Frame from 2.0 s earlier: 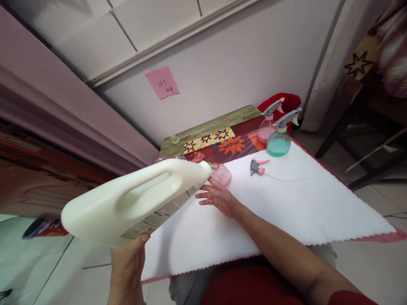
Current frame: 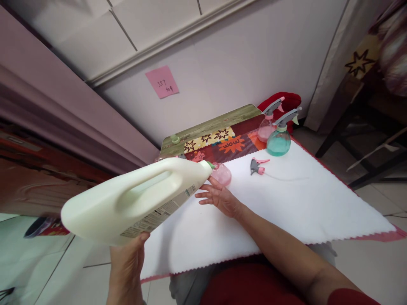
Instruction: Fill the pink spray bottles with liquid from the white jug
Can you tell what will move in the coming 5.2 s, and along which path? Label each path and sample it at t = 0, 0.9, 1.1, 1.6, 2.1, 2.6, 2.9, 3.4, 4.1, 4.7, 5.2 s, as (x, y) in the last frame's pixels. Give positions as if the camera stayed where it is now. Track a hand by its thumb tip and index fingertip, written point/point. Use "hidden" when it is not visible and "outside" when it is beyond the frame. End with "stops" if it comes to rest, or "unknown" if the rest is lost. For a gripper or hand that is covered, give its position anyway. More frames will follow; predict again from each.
white detergent jug: (138, 202) (137, 202) (139, 202) (148, 202) (174, 193) (166, 185) (165, 186) (161, 190) stops
grey and pink spray head with tube: (257, 167) (257, 167) (257, 167) (257, 167) (257, 167) (257, 167) (257, 167) (257, 167) (257, 167) (257, 163) (222, 117)
left hand: (152, 227)/(134, 207) (152, 226)/(135, 207) (152, 227)/(135, 208) (155, 227)/(143, 212) (162, 228)/(158, 208) (163, 220)/(160, 204) (156, 218)/(156, 211) (158, 225)/(154, 221) (222, 189)/(209, 179) (233, 182)/(212, 170) (232, 182)/(215, 173)
right hand: (208, 190)/(201, 175) (208, 191)/(202, 176) (208, 190)/(202, 176) (208, 192)/(202, 175) (183, 218)/(185, 195) (159, 212)/(168, 181) (161, 204)/(168, 178) (168, 205)/(170, 179) (263, 165)/(264, 168) (257, 169)/(261, 170) (215, 130)/(220, 126)

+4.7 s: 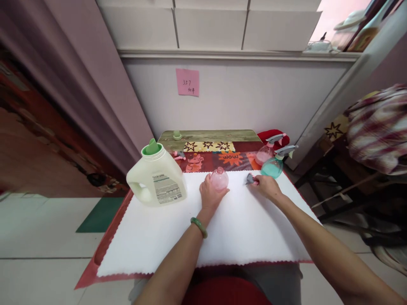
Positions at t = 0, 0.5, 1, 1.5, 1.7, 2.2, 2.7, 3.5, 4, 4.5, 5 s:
grey and pink spray head with tube: (251, 180) (249, 130) (241, 131) (225, 154) (223, 159) (227, 158) (228, 160) stops
right hand: (251, 185)/(254, 187) (247, 137)/(247, 137) (239, 139)/(239, 140) (220, 161)/(223, 158) (219, 165)/(220, 162) (224, 162)/(224, 161) (223, 166)/(224, 163) (225, 170)/(223, 165) (223, 171)/(224, 168) (224, 171)/(222, 166) (226, 170)/(224, 165)

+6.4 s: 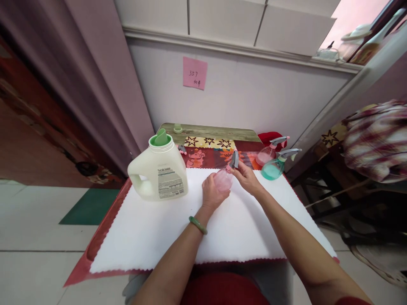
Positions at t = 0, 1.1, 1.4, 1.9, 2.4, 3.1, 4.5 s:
pink spray bottle body: (223, 180) (222, 180) (222, 180) (226, 183) (220, 182) (232, 178) (237, 179)
grey and pink spray head with tube: (233, 161) (233, 162) (232, 161) (226, 163) (223, 162) (227, 149) (222, 151)
left hand: (228, 191)/(218, 174) (228, 191)/(218, 174) (228, 190)/(218, 173) (230, 174)/(225, 166) (229, 172)/(226, 170) (236, 156)/(230, 155) (230, 155)/(227, 154)
right hand: (230, 169)/(228, 167) (228, 170)/(228, 168) (228, 169)/(228, 168) (225, 174)/(223, 168) (213, 191)/(223, 174) (227, 188)/(239, 168) (226, 190)/(247, 173)

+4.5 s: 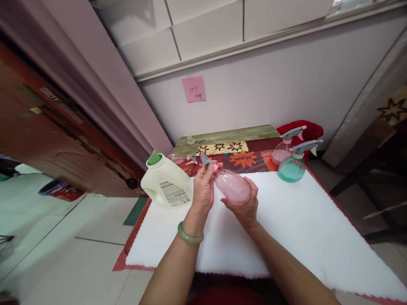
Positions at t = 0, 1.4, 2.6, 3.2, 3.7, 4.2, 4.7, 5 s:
pink spray bottle body: (233, 187) (233, 189) (234, 190) (224, 193) (226, 193) (231, 191) (229, 192) (224, 194)
left hand: (214, 165)/(215, 163) (214, 167)/(218, 164) (215, 168)/(219, 168) (206, 172)/(214, 173) (209, 173)/(216, 171) (211, 173)/(217, 170) (210, 175)/(218, 172) (209, 176)/(217, 175)
right hand: (222, 199)/(245, 179) (221, 200)/(246, 179) (222, 202)/(246, 182) (229, 198)/(220, 185) (229, 199)/(223, 184) (224, 203)/(238, 184) (225, 203)/(233, 183) (230, 199)/(221, 186)

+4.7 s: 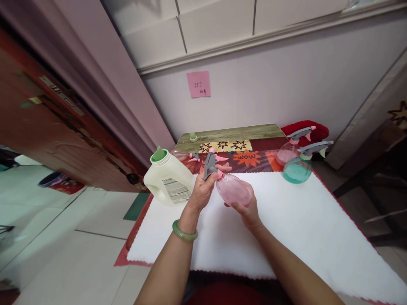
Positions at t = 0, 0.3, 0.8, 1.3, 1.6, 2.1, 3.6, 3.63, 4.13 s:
pink spray bottle body: (234, 191) (230, 193) (234, 191) (239, 191) (238, 190) (243, 188) (241, 187) (241, 187) (235, 188)
grey and pink spray head with tube: (211, 164) (210, 165) (214, 163) (212, 165) (207, 166) (217, 160) (221, 156) stops
left hand: (218, 173)/(225, 170) (216, 174)/(223, 173) (219, 172)/(224, 170) (219, 168)/(221, 168) (219, 167)/(218, 169) (226, 164)/(226, 165) (225, 164)/(223, 163) stops
right hand: (231, 202)/(238, 182) (236, 198)/(225, 185) (232, 201)/(234, 184) (225, 202)/(253, 182) (225, 201)/(255, 181) (227, 198)/(257, 181) (230, 199)/(251, 180) (230, 199)/(250, 180) (242, 191)/(232, 181)

